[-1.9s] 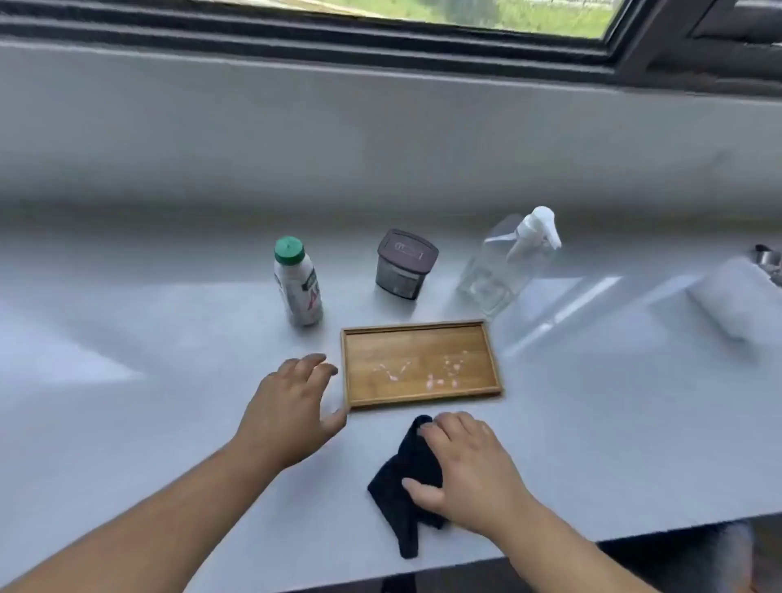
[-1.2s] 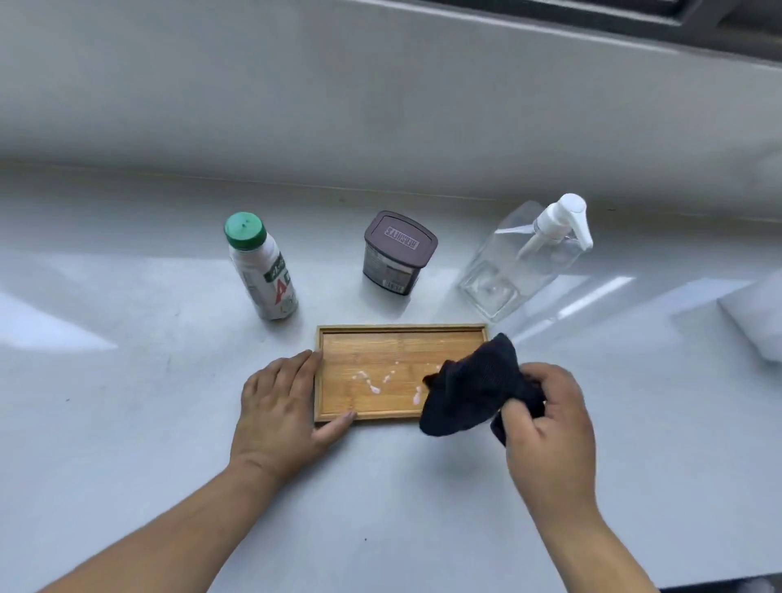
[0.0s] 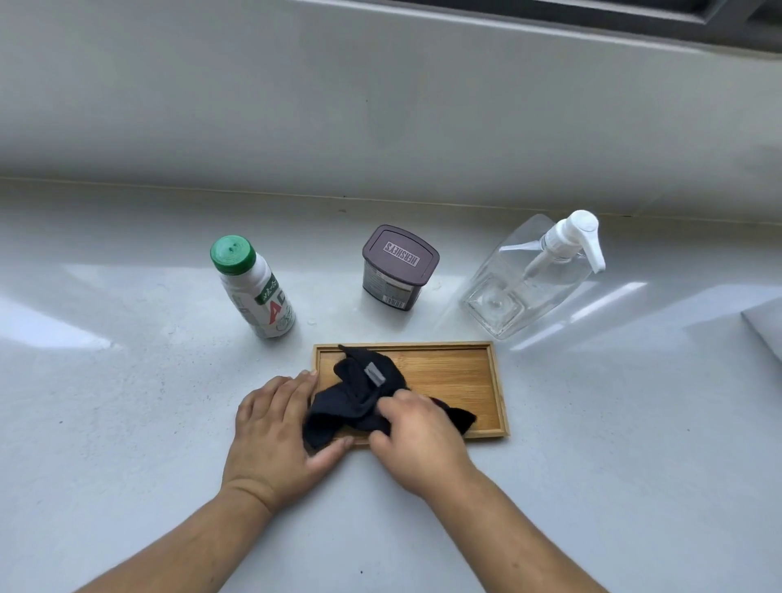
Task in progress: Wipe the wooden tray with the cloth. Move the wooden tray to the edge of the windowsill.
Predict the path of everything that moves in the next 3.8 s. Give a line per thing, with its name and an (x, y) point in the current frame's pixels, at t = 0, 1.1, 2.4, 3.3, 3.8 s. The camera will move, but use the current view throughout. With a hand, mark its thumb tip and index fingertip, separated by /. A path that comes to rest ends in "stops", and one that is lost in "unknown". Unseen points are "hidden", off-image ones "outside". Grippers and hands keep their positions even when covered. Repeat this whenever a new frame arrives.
dark navy cloth: (373, 394) (353, 473) stops
wooden tray: (413, 390) (406, 390) (586, 444) (668, 349) (653, 282)
left hand: (344, 441)/(310, 383) (335, 380)/(320, 392) (482, 430)/(485, 425) (652, 355)/(622, 348) (640, 272)/(609, 277)
right hand: (379, 429)/(385, 428) (504, 384)/(496, 379) outside/(762, 483) outside outside/(761, 275)

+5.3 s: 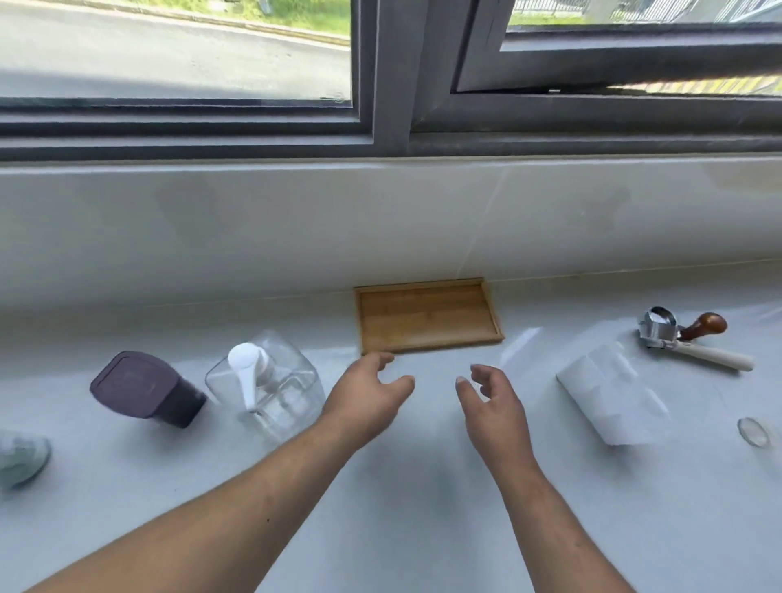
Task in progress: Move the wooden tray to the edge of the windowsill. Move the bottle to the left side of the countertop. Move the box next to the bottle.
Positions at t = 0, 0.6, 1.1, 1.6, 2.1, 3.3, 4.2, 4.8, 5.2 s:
white bottle with green cap: (20, 459) (20, 459) (20, 459) outside outside hidden hidden hidden hidden
left hand: (409, 373)/(391, 352) outside/(2, 545) outside outside outside unknown
right hand: (462, 377)/(469, 366) (149, 589)/(183, 549) outside outside outside unknown

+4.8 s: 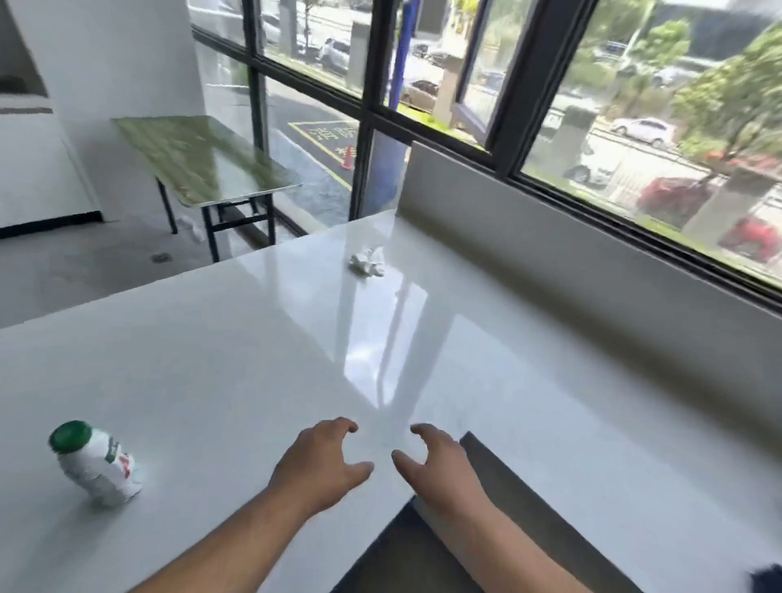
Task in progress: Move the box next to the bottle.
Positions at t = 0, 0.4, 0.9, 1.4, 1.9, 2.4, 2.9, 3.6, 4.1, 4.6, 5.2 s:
small box with purple lid: outside outside outside outside outside outside (715, 429) (428, 409) (264, 412) (216, 400) (224, 393)
left hand: (376, 462)/(357, 423) (652, 483)/(625, 438) outside outside outside outside (747, 442)/(705, 409) (434, 427)/(399, 391) (279, 420)/(237, 414) (225, 418)/(191, 399) (232, 416)/(204, 387)
right hand: (395, 450)/(410, 423) (725, 505)/(723, 483) outside outside outside outside (742, 447)/(719, 450) (452, 402)/(432, 417) (293, 396)/(282, 417) (242, 390)/(234, 409) (261, 392)/(260, 407)

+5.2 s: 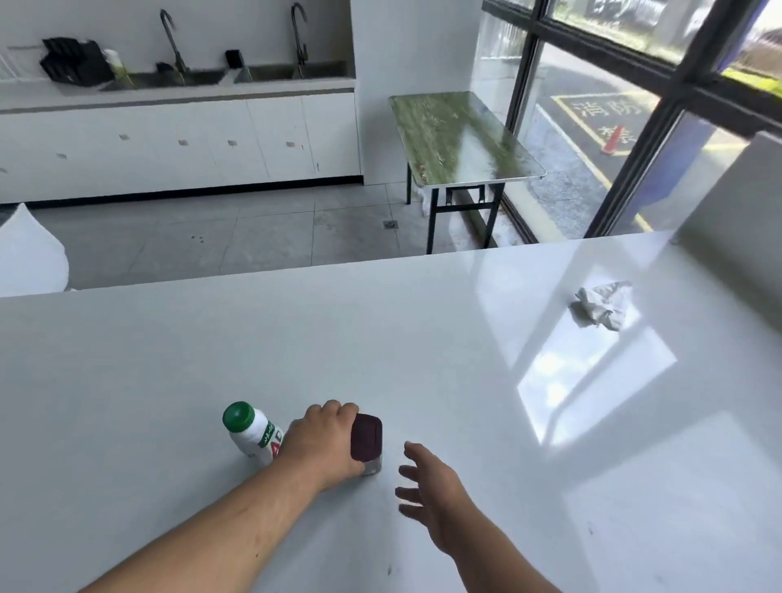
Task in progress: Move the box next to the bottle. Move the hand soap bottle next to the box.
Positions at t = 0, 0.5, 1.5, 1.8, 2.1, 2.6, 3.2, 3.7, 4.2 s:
left hand: (368, 461)/(356, 408) outside unknown
right hand: (406, 449)/(400, 459) outside unknown

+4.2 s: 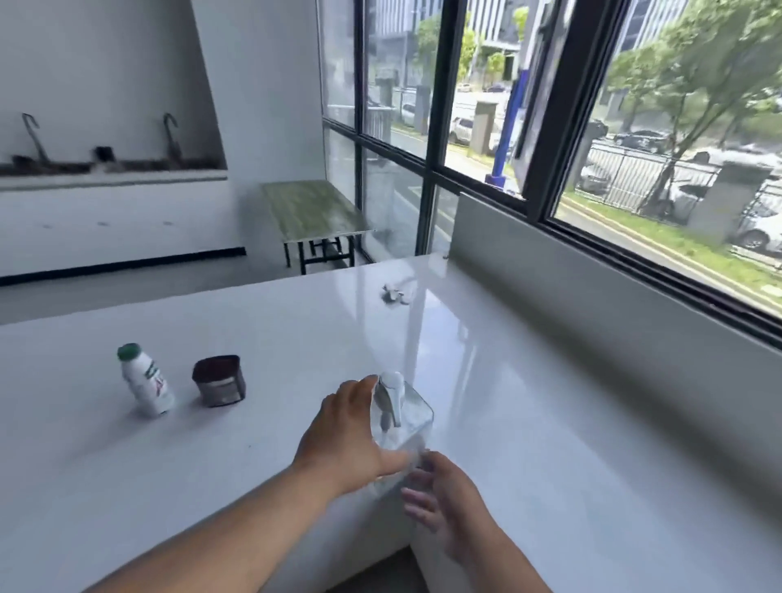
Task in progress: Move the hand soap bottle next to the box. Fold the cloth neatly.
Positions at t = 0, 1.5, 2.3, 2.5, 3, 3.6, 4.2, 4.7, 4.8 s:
clear pump soap bottle: (400, 425) (173, 426) (169, 427) (169, 427) hidden hidden hidden hidden hidden
left hand: (412, 455)/(382, 378) (165, 405)/(130, 374) (241, 491)/(256, 458) (367, 528)/(379, 467) outside outside outside outside outside
right hand: (420, 459)/(408, 464) (190, 411)/(185, 418) (316, 501)/(351, 484) (446, 579)/(496, 556) outside outside outside outside outside

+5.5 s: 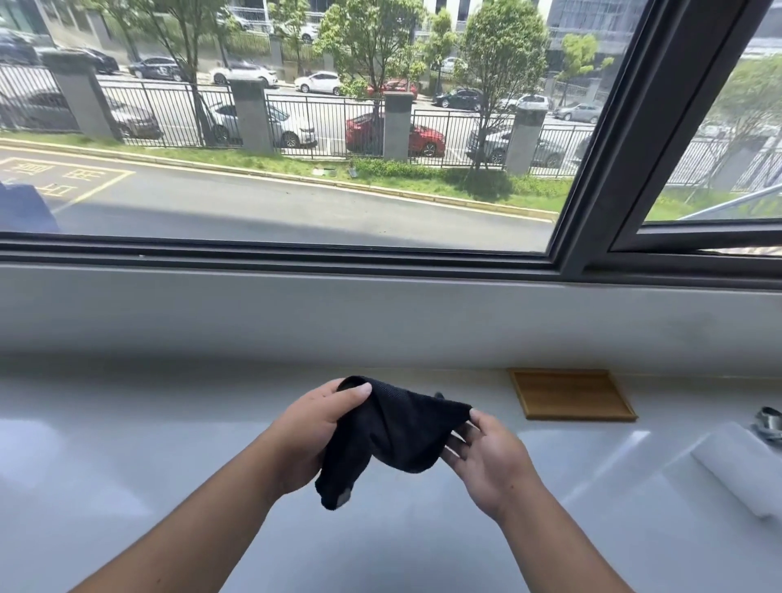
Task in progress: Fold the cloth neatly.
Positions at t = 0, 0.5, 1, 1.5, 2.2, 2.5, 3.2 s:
dark navy cloth: (389, 430) (372, 434) (355, 456) (368, 434) (359, 474) (383, 472) (357, 488)
left hand: (368, 388)/(378, 399) (359, 363)/(392, 389) (298, 409)/(314, 428) (296, 424)/(277, 426) (356, 426)/(345, 431) (354, 431)/(359, 432) (332, 470)/(326, 451)
right hand: (465, 416)/(440, 411) (402, 450)/(374, 455) (427, 420)/(413, 421) (442, 421)/(464, 420) (378, 440)/(375, 427) (382, 447)/(371, 425) (382, 468)/(387, 440)

